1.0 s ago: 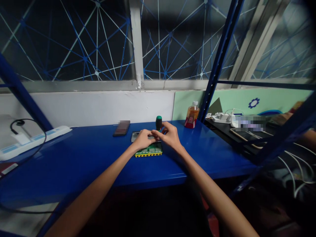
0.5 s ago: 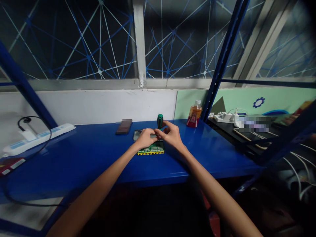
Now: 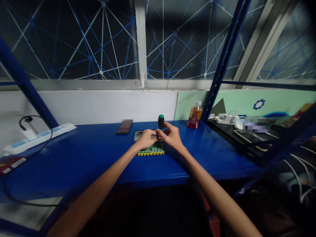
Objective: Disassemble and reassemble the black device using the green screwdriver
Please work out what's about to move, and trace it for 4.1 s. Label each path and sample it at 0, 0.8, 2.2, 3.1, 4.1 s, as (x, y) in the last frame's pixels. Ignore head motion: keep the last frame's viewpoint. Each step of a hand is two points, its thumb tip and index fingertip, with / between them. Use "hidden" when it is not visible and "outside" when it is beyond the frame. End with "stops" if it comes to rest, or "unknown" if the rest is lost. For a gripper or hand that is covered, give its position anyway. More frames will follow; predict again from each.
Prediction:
green and black screwdriver: (161, 128) (160, 128) (161, 128) (159, 127) (173, 125)
right hand: (158, 130)/(159, 128) (158, 130)/(159, 127) (159, 130)/(159, 129) (159, 131)/(158, 127) (172, 125)/(172, 126)

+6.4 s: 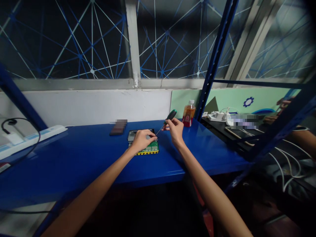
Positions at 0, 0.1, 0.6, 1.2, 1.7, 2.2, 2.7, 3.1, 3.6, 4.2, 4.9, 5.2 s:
green and black screwdriver: (166, 122) (166, 122) (164, 122) (149, 118) (136, 124) (135, 126) stops
left hand: (157, 137)/(157, 138) (157, 137)/(157, 138) (155, 136)/(156, 138) (140, 133)/(143, 132) (135, 138)/(138, 136) stops
right hand: (167, 122)/(167, 124) (167, 122)/(167, 123) (164, 123)/(163, 123) (148, 120)/(148, 120) (136, 127)/(136, 127) (136, 129)/(137, 129) (135, 131)/(136, 131) (133, 131)/(135, 131) (134, 131)/(133, 126) (130, 131)/(132, 124) (132, 130)/(136, 128) (131, 130)/(134, 126)

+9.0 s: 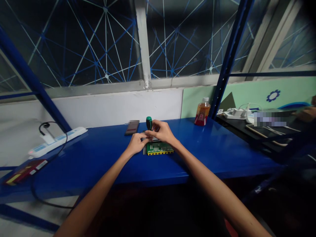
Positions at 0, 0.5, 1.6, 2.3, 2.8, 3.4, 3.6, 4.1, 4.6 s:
green and black screwdriver: (150, 129) (156, 121) hidden hidden hidden hidden hidden (182, 139) (182, 139)
black device base with green circuit board: (159, 148) (159, 148) (157, 138) (156, 136) stops
black device cover: hidden (157, 134) (157, 134) hidden hidden hidden (153, 130) (154, 127) (153, 120)
left hand: (151, 139)/(153, 140) (153, 141)/(154, 136) (154, 140)/(153, 141) (143, 137)/(144, 135) (143, 134)/(142, 134) (144, 134)/(142, 133) (145, 136)/(144, 133) (151, 144)/(151, 129) (153, 144)/(151, 133)
right hand: (147, 132)/(152, 130) (152, 121)/(158, 122) (169, 132)/(172, 137) (166, 135)/(171, 138) (164, 129)/(167, 132) (163, 130)/(164, 130) (160, 133)/(165, 133) (165, 142)/(166, 128) (168, 139)/(167, 128)

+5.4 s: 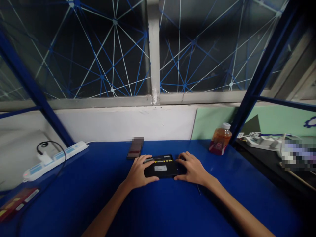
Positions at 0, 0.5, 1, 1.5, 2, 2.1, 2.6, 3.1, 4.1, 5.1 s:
left hand: (158, 179)/(156, 163) (157, 181)/(156, 162) (158, 178)/(155, 162) (158, 178)/(156, 159) (144, 157)/(147, 157) (146, 159)/(149, 159) (148, 163)/(152, 159) (149, 164)/(154, 160) (148, 163)/(150, 161) (148, 163)/(150, 161)
right hand: (175, 180)/(176, 162) (175, 176)/(176, 162) (175, 175)/(178, 169) (175, 174)/(178, 168) (175, 174)/(177, 163) (175, 175)/(176, 161) (172, 182)/(171, 161) (175, 185)/(174, 166) (175, 182)/(174, 165) (174, 179)/(173, 163)

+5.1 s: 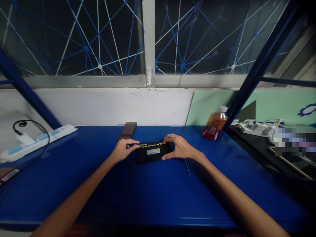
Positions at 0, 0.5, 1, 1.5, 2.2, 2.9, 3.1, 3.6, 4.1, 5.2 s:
left hand: (138, 145)/(141, 144) (143, 163)/(145, 147) (143, 162)/(144, 148) (143, 161)/(144, 148) (143, 160)/(145, 146) (143, 161)/(145, 146) (143, 160)/(146, 146) (144, 159)/(147, 147) (144, 159)/(146, 145) (144, 161)/(147, 144)
right hand: (163, 160)/(163, 146) (163, 160)/(163, 144) (167, 160)/(168, 143) (168, 160)/(168, 144) (167, 160)/(168, 144) (168, 160)/(168, 144) (168, 159)/(169, 144) (168, 158)/(168, 144) (168, 157)/(167, 143) (169, 151)/(166, 141)

